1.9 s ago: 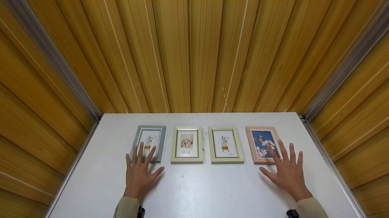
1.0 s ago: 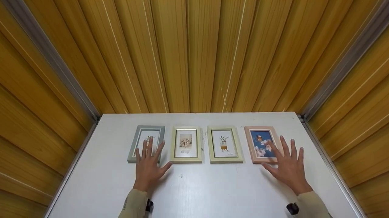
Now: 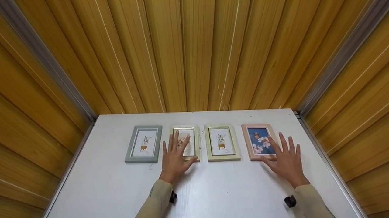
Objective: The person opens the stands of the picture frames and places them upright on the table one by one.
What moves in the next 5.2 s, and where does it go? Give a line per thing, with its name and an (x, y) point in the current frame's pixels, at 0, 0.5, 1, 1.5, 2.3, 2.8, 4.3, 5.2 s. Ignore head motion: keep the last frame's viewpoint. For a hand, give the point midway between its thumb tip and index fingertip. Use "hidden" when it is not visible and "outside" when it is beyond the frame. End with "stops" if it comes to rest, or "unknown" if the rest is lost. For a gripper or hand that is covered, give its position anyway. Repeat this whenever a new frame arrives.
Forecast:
left hand: (196, 149) (210, 142) (224, 139) (235, 139) (250, 136) (252, 138) (255, 151) (255, 152)

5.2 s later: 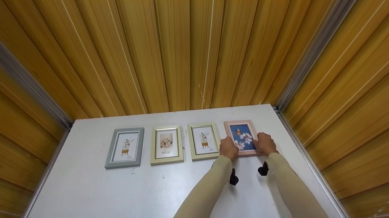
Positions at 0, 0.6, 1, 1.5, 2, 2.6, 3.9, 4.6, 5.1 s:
pink picture frame with blue floral picture: (243, 137) (243, 137) (244, 135) (245, 132) (247, 129) (246, 130) (243, 131) (243, 128) (242, 128)
left hand: (237, 148) (238, 147) (239, 146) (242, 142) (243, 135) (243, 137) (242, 141) (246, 138) (246, 138)
right hand: (259, 143) (260, 140) (262, 138) (262, 136) (261, 135) (258, 136) (254, 122) (234, 114) (234, 111)

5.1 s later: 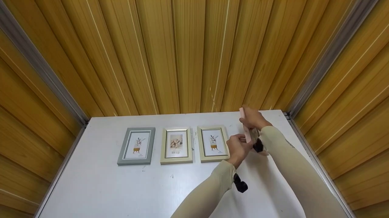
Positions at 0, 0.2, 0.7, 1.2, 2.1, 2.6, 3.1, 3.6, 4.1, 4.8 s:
pink picture frame with blue floral picture: (252, 132) (253, 131) (251, 125) (253, 126) (258, 128) (257, 130) (257, 127) (259, 122) (256, 125) (255, 124)
left hand: (255, 142) (256, 140) (258, 137) (262, 143) (255, 143) (247, 142) (255, 134) (267, 135) (267, 143) (265, 142)
right hand: (245, 115) (246, 114) (251, 108) (256, 110) (260, 111) (260, 112) (261, 111) (263, 109) (260, 112) (264, 107)

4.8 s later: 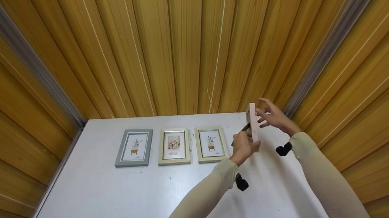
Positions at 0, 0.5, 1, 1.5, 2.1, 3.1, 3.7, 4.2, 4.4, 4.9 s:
pink picture frame with blue floral picture: (252, 125) (253, 125) (254, 127) (252, 125) (250, 125) (253, 130) stops
left hand: (261, 142) (260, 141) (259, 143) (248, 139) (238, 136) (239, 139) (240, 139) (240, 141) stops
right hand: (260, 108) (266, 124) (260, 130) (265, 127) (268, 126) (270, 132) stops

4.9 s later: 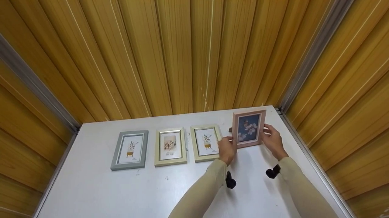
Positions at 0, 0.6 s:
right hand: (265, 129) (268, 121)

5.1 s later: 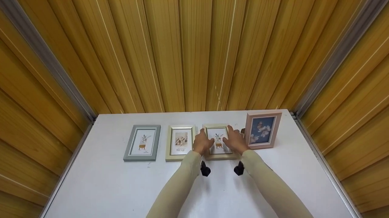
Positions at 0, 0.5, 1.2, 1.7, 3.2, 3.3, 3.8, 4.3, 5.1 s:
pale green picture frame with potted plant drawing: (219, 141) (218, 141) (219, 141) (218, 141) (218, 138) (218, 137) (217, 130) stops
right hand: (229, 134) (232, 139) (232, 145) (233, 144) (233, 140) (234, 139) (233, 132) stops

